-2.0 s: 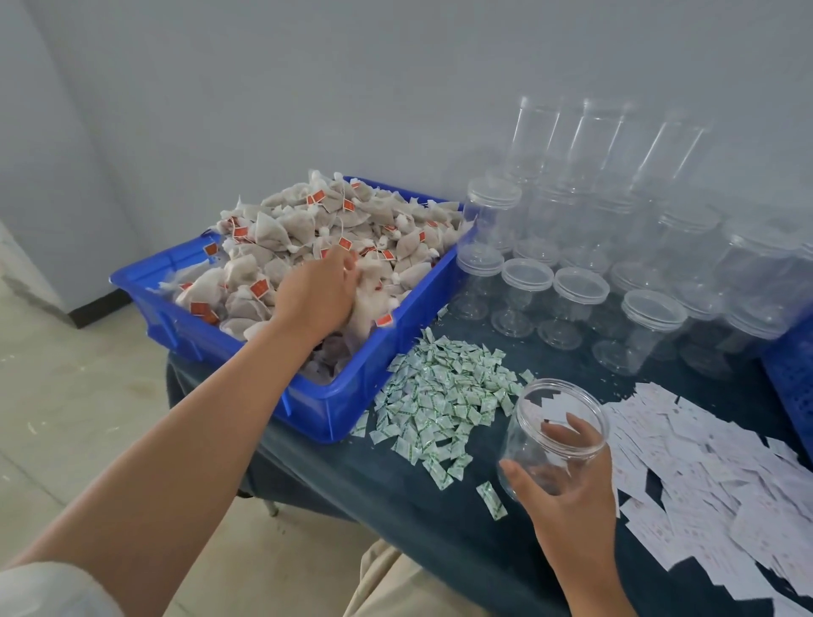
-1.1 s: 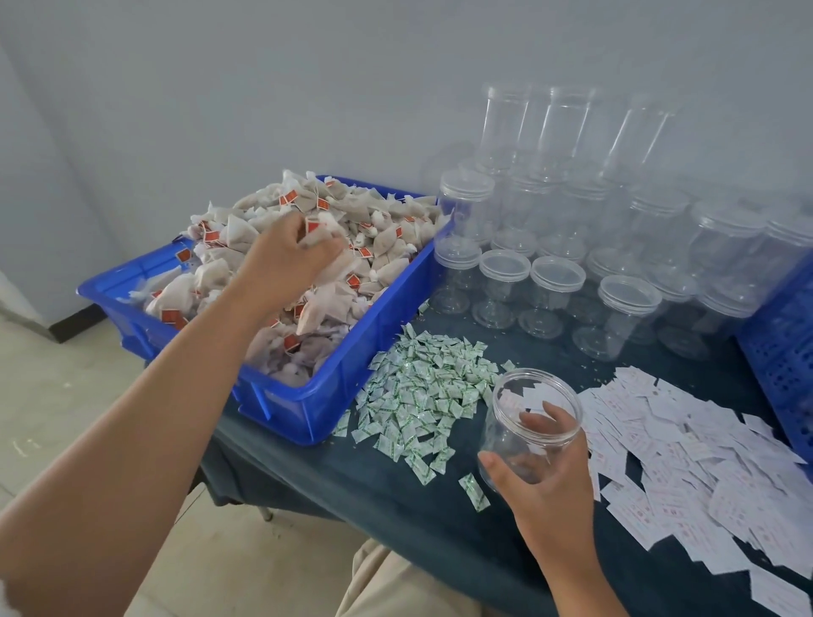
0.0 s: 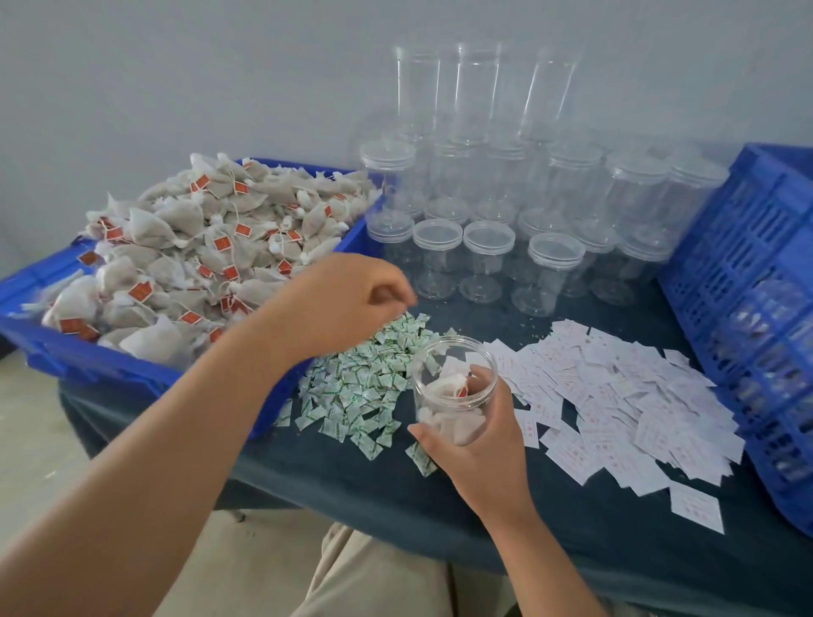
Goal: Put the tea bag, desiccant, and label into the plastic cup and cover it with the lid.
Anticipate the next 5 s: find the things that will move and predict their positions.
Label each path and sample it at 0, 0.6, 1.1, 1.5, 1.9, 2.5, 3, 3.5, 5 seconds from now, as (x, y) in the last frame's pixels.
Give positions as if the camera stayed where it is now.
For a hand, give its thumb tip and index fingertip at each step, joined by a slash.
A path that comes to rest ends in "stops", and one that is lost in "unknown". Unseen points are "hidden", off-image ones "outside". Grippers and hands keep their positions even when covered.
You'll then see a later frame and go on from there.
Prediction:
clear plastic cup: (453, 394) (450, 392) (452, 391) (451, 392) (455, 394) (465, 388) (460, 393) (493, 381) (615, 405)
bunch of white tea bags: hidden (249, 268) (246, 234) (415, 305) (453, 388) (470, 387) (463, 388) (495, 382) hidden
green desiccant packet: (422, 458) (422, 458) (422, 458) (422, 458) (422, 458) (422, 458) (422, 458) (421, 452) (585, 397)
left hand: (397, 302)/(416, 304) (250, 268)/(260, 267) (270, 224)/(261, 237) (443, 313)/(435, 300) (455, 367)/(464, 357) (465, 392)/(470, 386) (475, 315)/(478, 325) (427, 454)/(414, 448) (526, 422)/(532, 408)
right hand: (410, 431)/(460, 370) (408, 431)/(458, 368) (408, 426)/(459, 366) (406, 430)/(454, 370) (411, 422)/(462, 368) (416, 418)/(471, 369) (414, 427)/(472, 368) (448, 399)/(501, 371) (571, 401)/(613, 404)

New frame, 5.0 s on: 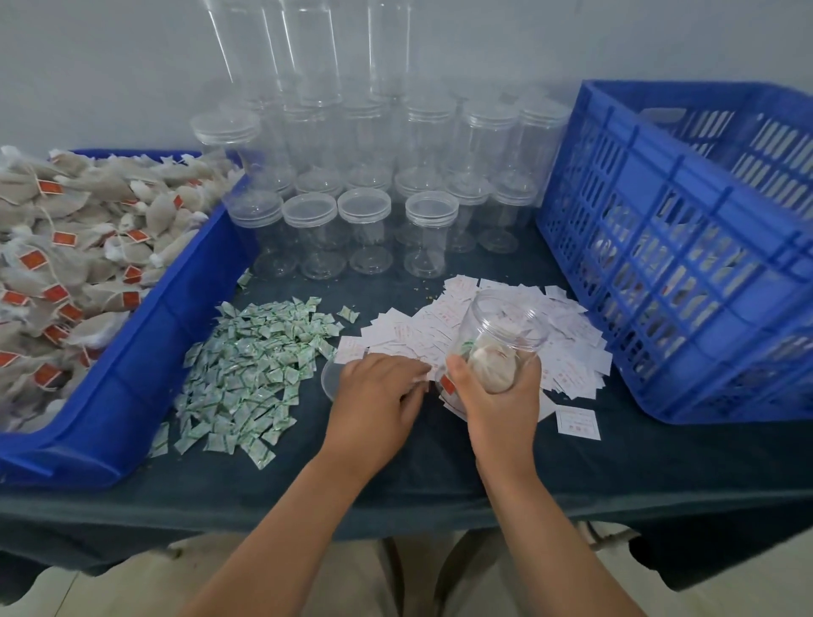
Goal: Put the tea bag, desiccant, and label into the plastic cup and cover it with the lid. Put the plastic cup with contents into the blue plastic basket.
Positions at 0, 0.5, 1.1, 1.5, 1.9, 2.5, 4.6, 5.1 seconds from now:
clear plastic cup: (492, 350) (423, 368) (431, 366) (431, 367) (401, 395) (434, 382) outside hidden
clear plastic lid: (333, 378) (333, 378) (333, 378) (343, 367) (389, 366) (428, 349) outside hidden
white paper label: (426, 374) (359, 329) (428, 368) (428, 371) hidden hidden hidden hidden
left hand: (422, 384)/(427, 370) (344, 314)/(349, 309) (361, 349)/(350, 333) (345, 365)/(341, 352) (431, 436)/(429, 344) (494, 408)/(470, 354) (430, 380)/(435, 386) unknown
right hand: (451, 356)/(492, 349) (386, 406)/(430, 339) (390, 407)/(435, 341) (390, 411)/(434, 340) (369, 426)/(400, 354) (399, 420)/(412, 362) (796, 71)/outside unknown

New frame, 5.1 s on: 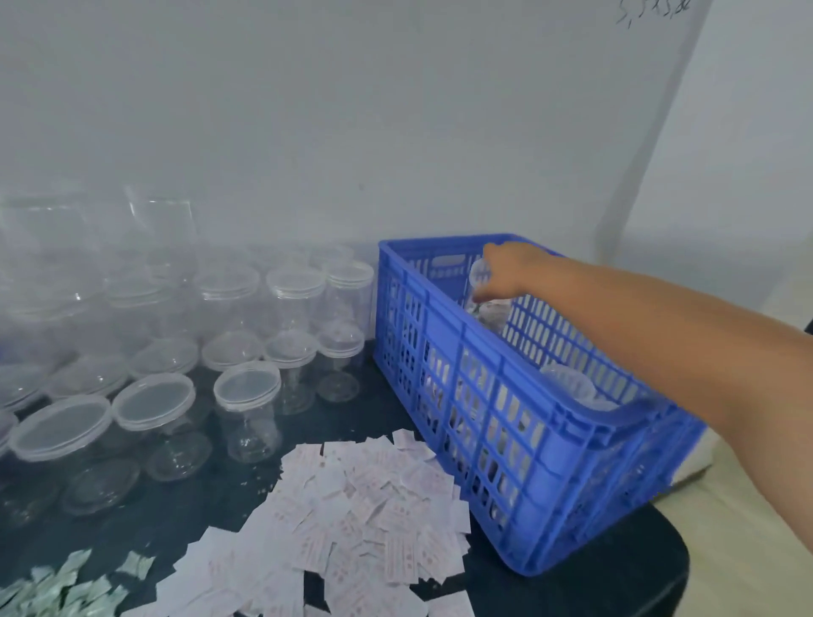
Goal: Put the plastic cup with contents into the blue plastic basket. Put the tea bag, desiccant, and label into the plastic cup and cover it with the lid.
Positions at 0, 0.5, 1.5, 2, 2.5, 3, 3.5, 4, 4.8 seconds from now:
clear plastic cup: (250, 417) (250, 417) (250, 417) (242, 430) outside outside outside outside outside
clear plastic lid: (246, 384) (246, 384) (246, 384) (242, 387) (177, 613) outside outside outside hidden

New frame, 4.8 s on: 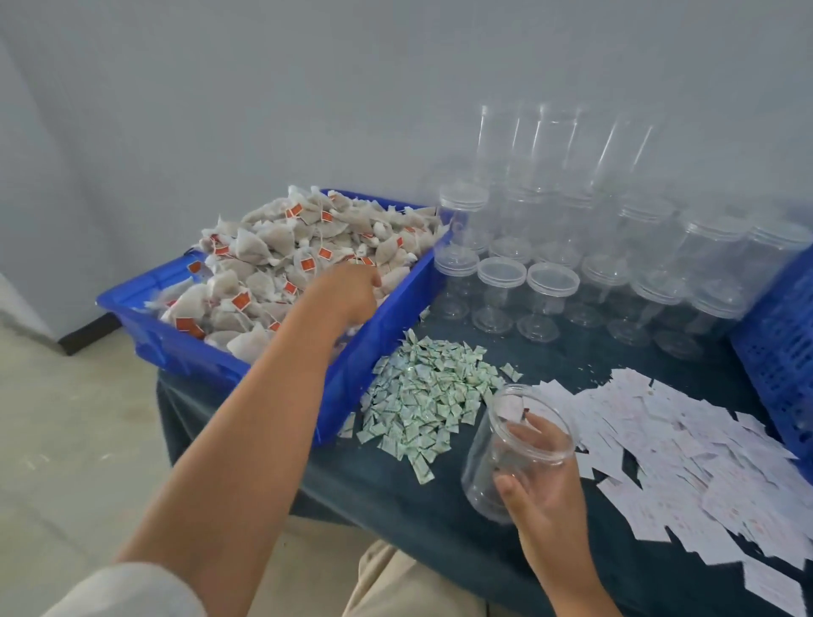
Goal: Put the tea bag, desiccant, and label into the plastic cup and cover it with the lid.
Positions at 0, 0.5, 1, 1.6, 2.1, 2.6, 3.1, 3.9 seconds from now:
clear plastic cup: (516, 457) (517, 460) (511, 459) (492, 462) (508, 466) stops
bunch of white tea bags: hidden (344, 304) (334, 276) (490, 354) (525, 402) (508, 462) (509, 472) (503, 472)
left hand: (350, 307)/(377, 283) (333, 316)/(337, 306) (343, 290)/(331, 274) (510, 350)/(499, 332) (533, 391)/(553, 374) (551, 401)/(571, 385) (330, 335)/(345, 332) (361, 304)/(339, 303)
right hand: (494, 482)/(521, 421) (500, 485)/(520, 425) (488, 479)/(513, 420) (463, 482)/(503, 417) (488, 471)/(520, 417) (481, 473)/(514, 419) (488, 478)/(516, 424) (486, 479)/(508, 426)

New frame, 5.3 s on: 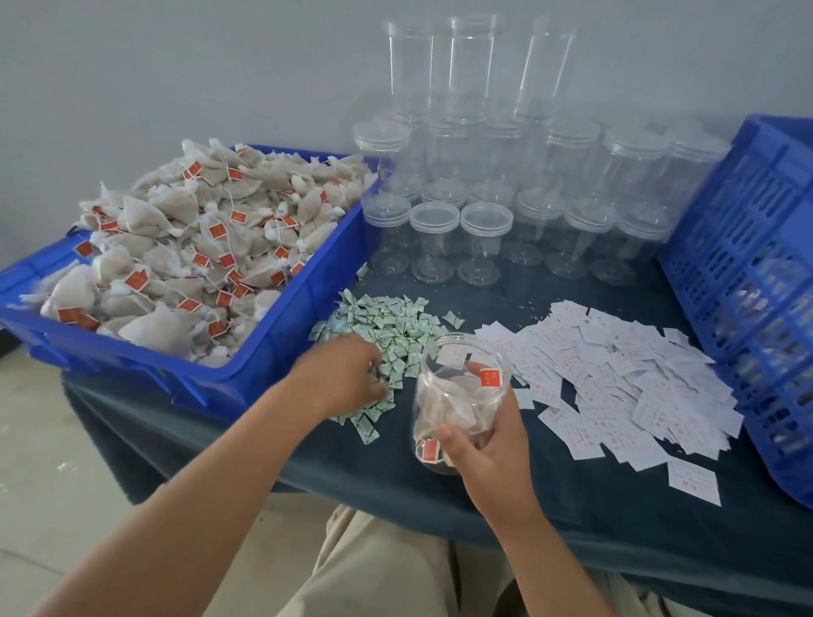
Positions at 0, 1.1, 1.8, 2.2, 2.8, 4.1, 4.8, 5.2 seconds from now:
clear plastic cup: (457, 406) (476, 417) (501, 416) (499, 422) (511, 419) (505, 420) (510, 438) (511, 435)
clear plastic lid: hidden hidden (452, 393) (452, 393) (447, 387) (501, 379) (533, 392) (537, 389)
white paper label: hidden hidden (486, 312) (491, 390) (504, 384) hidden (511, 396) (513, 400)
left hand: (386, 383)/(378, 368) (464, 311)/(465, 319) (491, 315)/(487, 313) (521, 381)/(518, 395) (456, 406)/(445, 385) (572, 450)/(542, 376) (573, 443)/(549, 332) (579, 436)/(553, 325)
right hand: (433, 415)/(465, 365) (449, 442)/(485, 372) (477, 419)/(505, 365) (475, 427)/(503, 369) (497, 427)/(517, 373) (472, 423)/(484, 382) (483, 443)/(492, 401) (479, 437)/(501, 388)

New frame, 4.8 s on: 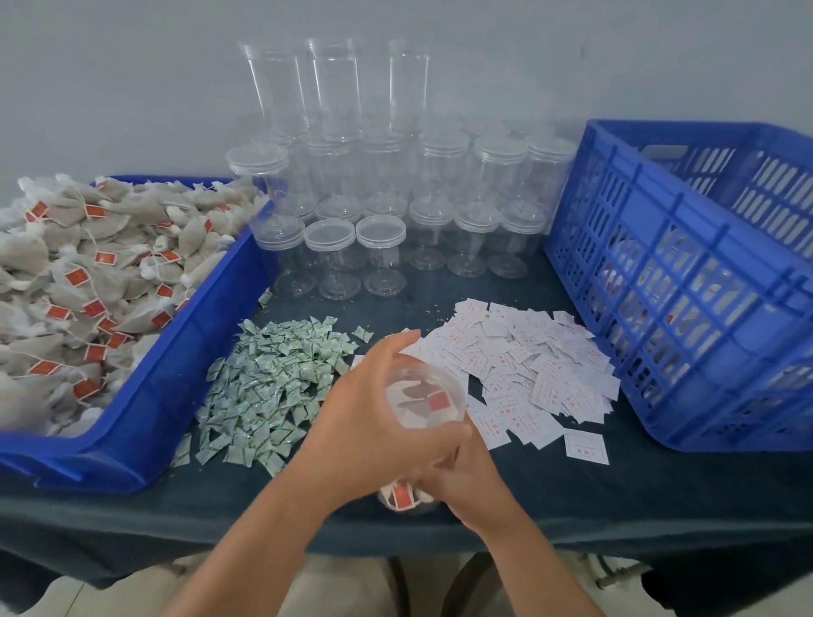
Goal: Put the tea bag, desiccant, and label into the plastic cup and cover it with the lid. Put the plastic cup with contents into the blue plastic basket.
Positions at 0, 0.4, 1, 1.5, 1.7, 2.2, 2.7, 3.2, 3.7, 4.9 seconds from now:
clear plastic cup: (415, 445) (413, 443) (619, 344) (799, 124) (740, 140) hidden hidden hidden hidden hidden
clear plastic lid: (423, 398) (422, 395) (606, 296) outside (774, 81) hidden hidden hidden hidden hidden
white paper label: (413, 403) (411, 408) (611, 302) hidden hidden hidden hidden hidden hidden hidden
clear plastic cup with lid: (384, 256) (384, 256) (384, 256) (384, 256) (384, 256) (384, 256) (384, 256) (384, 256) (384, 256) (422, 364)
left hand: (460, 441)/(429, 338) (458, 434)/(429, 331) (673, 332)/(638, 231) (805, 107)/(786, 106) (770, 211)/(741, 249) (752, 205)/(730, 237) (735, 220)/(716, 247) (573, 305)/(576, 309) (367, 310)/(363, 309) (433, 332)/(413, 280)
right hand: (388, 456)/(397, 411) (379, 452)/(402, 397) (551, 409)/(625, 248) (772, 111)/outside (728, 127)/(786, 78) unknown

